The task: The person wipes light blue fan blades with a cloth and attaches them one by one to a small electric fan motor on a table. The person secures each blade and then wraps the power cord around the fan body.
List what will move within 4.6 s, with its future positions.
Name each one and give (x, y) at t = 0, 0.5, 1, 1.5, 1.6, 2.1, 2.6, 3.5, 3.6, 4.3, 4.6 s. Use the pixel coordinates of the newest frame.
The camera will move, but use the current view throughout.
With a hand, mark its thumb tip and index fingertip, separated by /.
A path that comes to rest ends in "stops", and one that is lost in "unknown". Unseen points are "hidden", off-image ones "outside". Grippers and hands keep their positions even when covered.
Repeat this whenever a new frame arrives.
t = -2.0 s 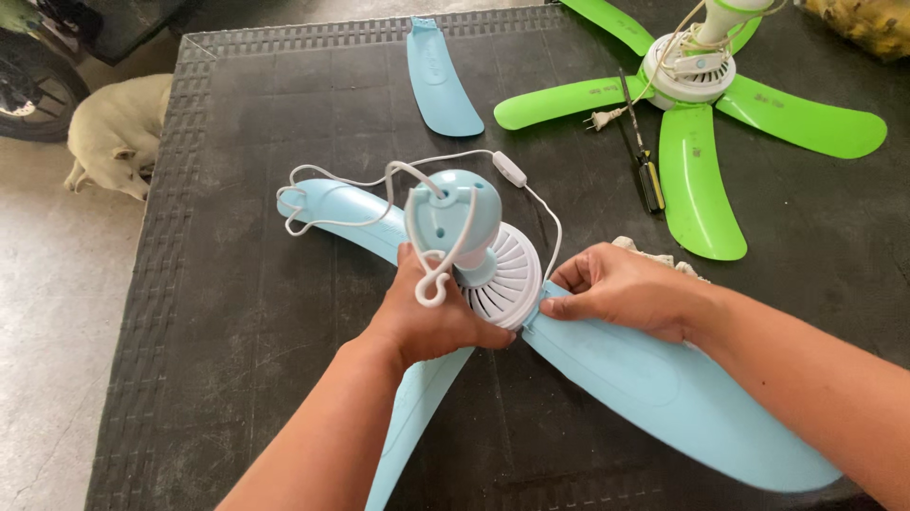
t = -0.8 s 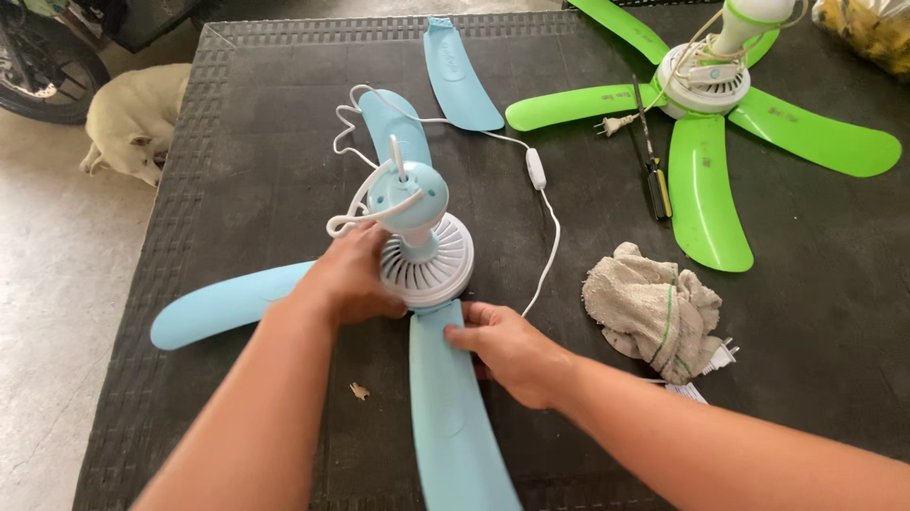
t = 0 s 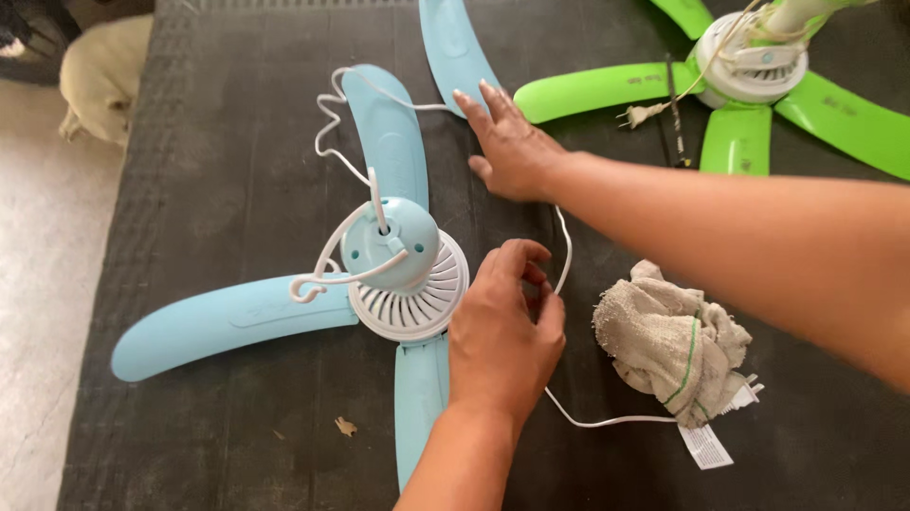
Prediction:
light blue fan blade: (456, 51) (468, 74) (475, 108) (520, 186) (538, 217) (584, 374) (589, 396) (596, 448) (605, 472) (624, 419) (588, 337)
beige cloth: (671, 342) (671, 342) (671, 342) (671, 342) (671, 342) (671, 342) (671, 324) (561, 389) (578, 377) (718, 258) (592, 416)
left hand: (549, 292)/(542, 260) (552, 289)/(545, 256) (549, 318)/(543, 292) (569, 294)/(533, 268) (579, 286)/(531, 256) (539, 323)/(554, 335) (516, 346)/(577, 350) (512, 352)/(610, 391) (522, 353)/(622, 401) (615, 418)/(602, 361) (498, 312)/(608, 335)
right hand: (472, 166)/(462, 95) (462, 175)/(469, 130) (472, 191)/(502, 105) (580, 189)/(581, 177) (605, 222)/(605, 208) (663, 374)/(683, 298) (675, 341)/(686, 283) (592, 428)/(591, 353) (606, 421)/(608, 351) (738, 275)/(742, 204) (587, 471)/(585, 395)

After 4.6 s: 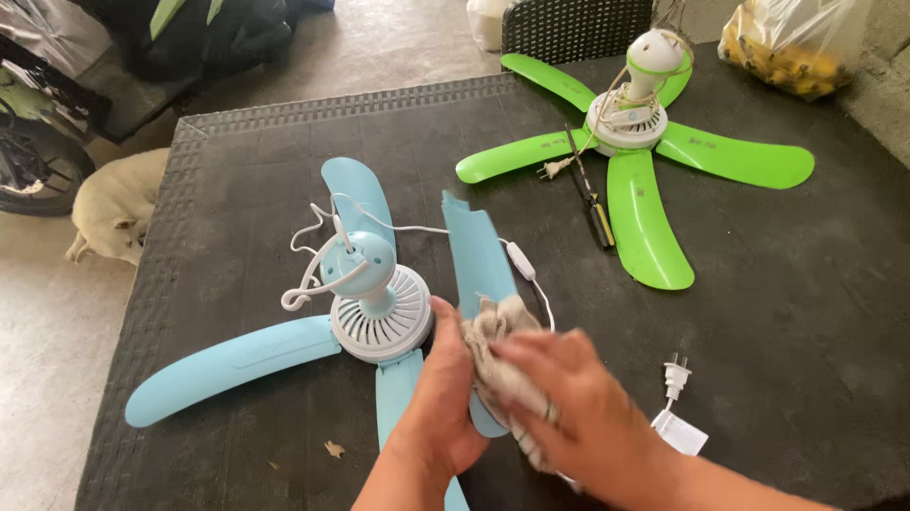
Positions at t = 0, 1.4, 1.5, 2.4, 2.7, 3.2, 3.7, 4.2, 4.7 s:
light blue fan blade: (483, 291) (522, 358) (516, 345) (483, 293) (545, 370) (550, 380) (541, 376) (555, 365) (566, 360)
beige cloth: (508, 362) (570, 251) (525, 273) (487, 355) (538, 289) (547, 259) (582, 285) (621, 308) (621, 308)
left hand: (436, 302)/(524, 315) (479, 319)/(560, 365) (472, 304)/(553, 335) (452, 308)/(525, 321) (558, 371)/(551, 327) (562, 403)/(562, 363) (518, 365)/(528, 407) (525, 349)/(566, 384) (466, 355)/(444, 357)
right hand: (509, 403)/(497, 344) (582, 244)/(592, 207) (538, 289)/(537, 247) (507, 385)/(501, 334) (542, 277)/(540, 241) (560, 269)/(564, 230) (592, 281)/(593, 246) (568, 282)/(539, 291) (550, 288)/(534, 296)

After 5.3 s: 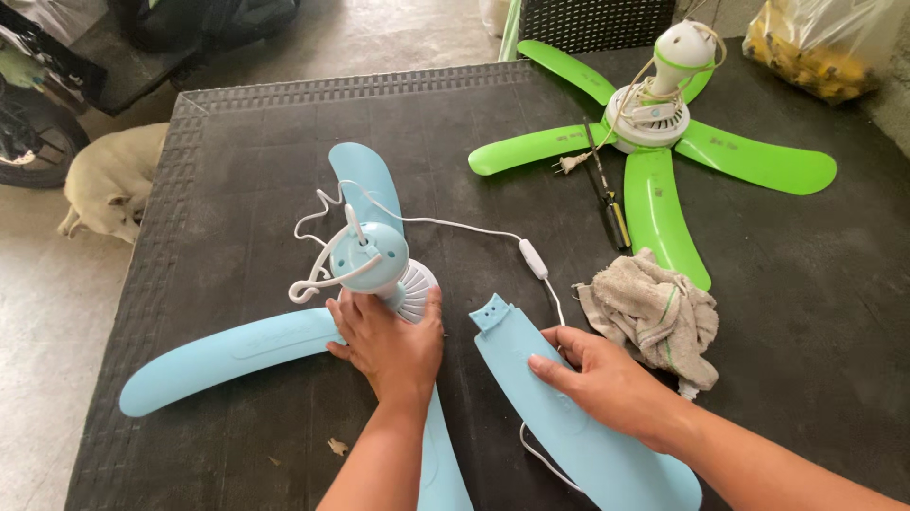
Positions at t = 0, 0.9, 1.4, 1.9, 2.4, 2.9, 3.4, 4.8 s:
light blue electric fan: (387, 288) (368, 277) (365, 280) (380, 287) (388, 287) (395, 294) (410, 306) (442, 334)
light blue fan blade: (572, 412) (571, 424) (563, 399) (567, 389) (580, 383) (589, 395) (593, 397) (597, 419)
left hand: (437, 292)/(363, 270) (389, 265)/(371, 265) (385, 258)/(378, 261) (404, 272)/(400, 275) (414, 273)/(409, 275) (422, 279)/(414, 280) (435, 294)/(426, 291) (455, 418)/(440, 309)
right hand: (526, 356)/(533, 345) (519, 357)/(513, 336) (485, 335)/(469, 296) (496, 337)/(475, 303) (504, 331)/(490, 303) (511, 343)/(501, 315) (515, 347)/(517, 340) (502, 362)/(503, 379)

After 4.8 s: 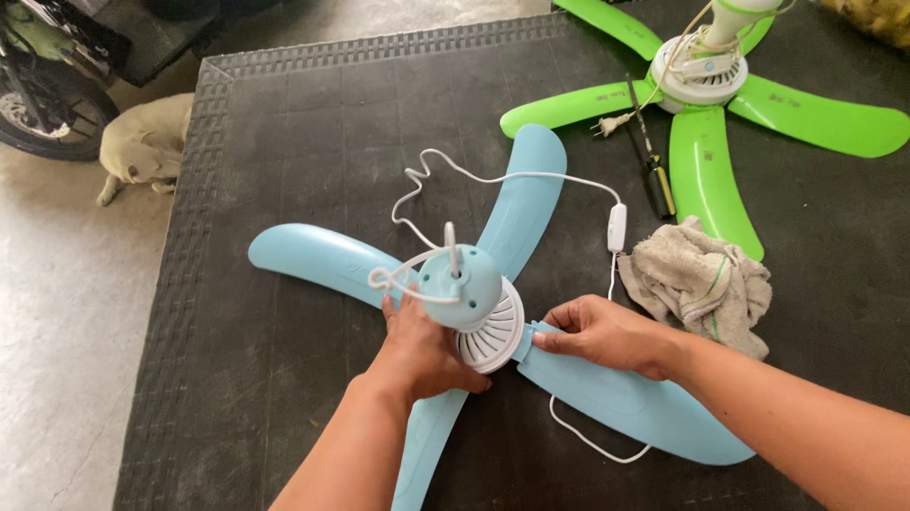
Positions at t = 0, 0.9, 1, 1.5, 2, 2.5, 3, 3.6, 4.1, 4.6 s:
light blue electric fan: (473, 312) (475, 315) (475, 315) (457, 340) (463, 366) (499, 384) (486, 378) (400, 430) (410, 424) (460, 385)
light blue fan blade: (633, 400) (627, 403) (628, 405) (642, 419) stops
white power cord with switch: (617, 227) (617, 227) (617, 227) (625, 238) (650, 241) (659, 231) (641, 232) (641, 232) (511, 229) (588, 205)
left hand: (485, 395)/(468, 286) (490, 392)/(469, 288) (487, 395)/(468, 290) (472, 415)/(451, 312) (476, 436)/(452, 329) (524, 384)/(454, 300) (428, 269)/(448, 268) (467, 328)/(452, 288) (499, 375)/(453, 281) (508, 366)/(476, 275)
right hand: (532, 340)/(532, 357) (523, 344)/(526, 356) (533, 337)/(535, 348) (653, 305)/(649, 297) (654, 318)/(649, 304) (613, 339)/(606, 330) (530, 314)/(521, 307) (487, 237)/(467, 297) (482, 223)/(471, 229) (498, 273)/(472, 262)

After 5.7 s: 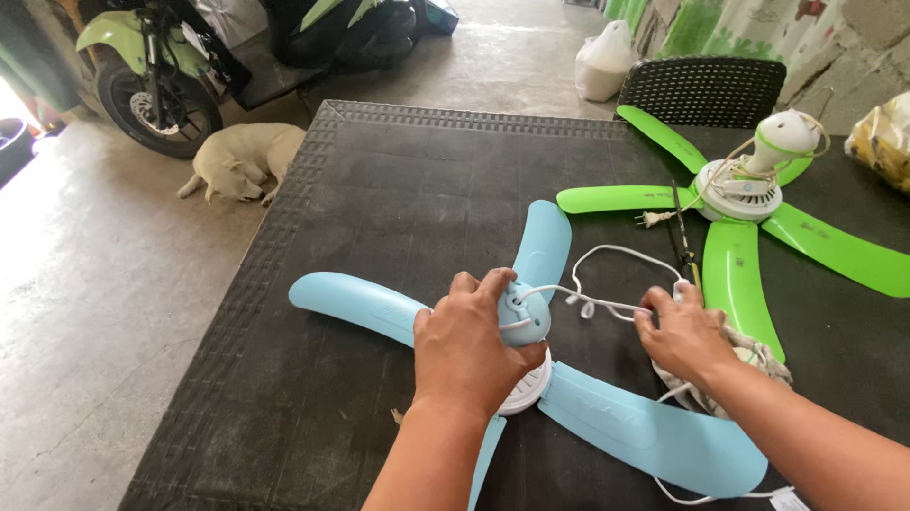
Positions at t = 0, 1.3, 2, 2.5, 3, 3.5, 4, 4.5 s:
white power cord with switch: (675, 291) (635, 273) (665, 333) (648, 350) (647, 321) (664, 362) (667, 328) (656, 365)
left hand: (542, 355)/(514, 278) (660, 376)/(620, 309) (583, 381)/(577, 383) (618, 327)/(629, 341) (644, 321)/(658, 323) (652, 348)/(622, 331) (527, 330)/(514, 270) (531, 308)/(533, 261)
right hand: (635, 315)/(643, 314) (644, 259)/(636, 268) (685, 321)/(673, 315) (648, 405)/(643, 377) (632, 384)/(628, 362) (678, 414)/(659, 374) (696, 327)/(692, 343) (635, 345)/(647, 387)

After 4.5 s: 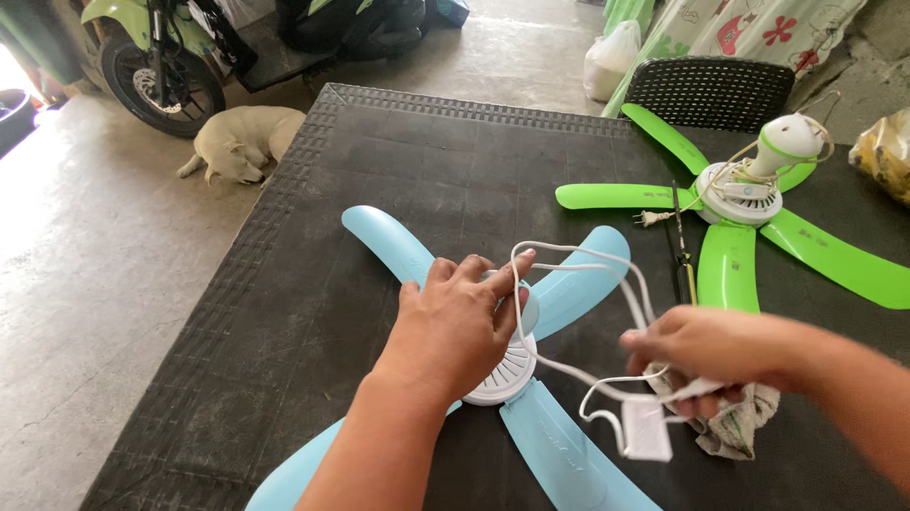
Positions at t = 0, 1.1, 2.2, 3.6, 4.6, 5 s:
light blue electric fan: (500, 348) (506, 346) (518, 327) (492, 377) (521, 357) (537, 353)
white power cord with switch: (647, 362) (698, 398) (698, 397) (683, 409) (668, 409) (676, 410)
left hand: (523, 296)/(528, 250) (522, 288)/(516, 265) (552, 287)/(499, 282) (456, 312)/(489, 330) (550, 323)/(462, 276) (559, 303)/(484, 258)
right hand: (628, 341)/(637, 384) (681, 357)/(670, 313) (550, 432)/(527, 377) (477, 369)/(457, 357) (491, 290)/(488, 303) (511, 299)/(503, 306)

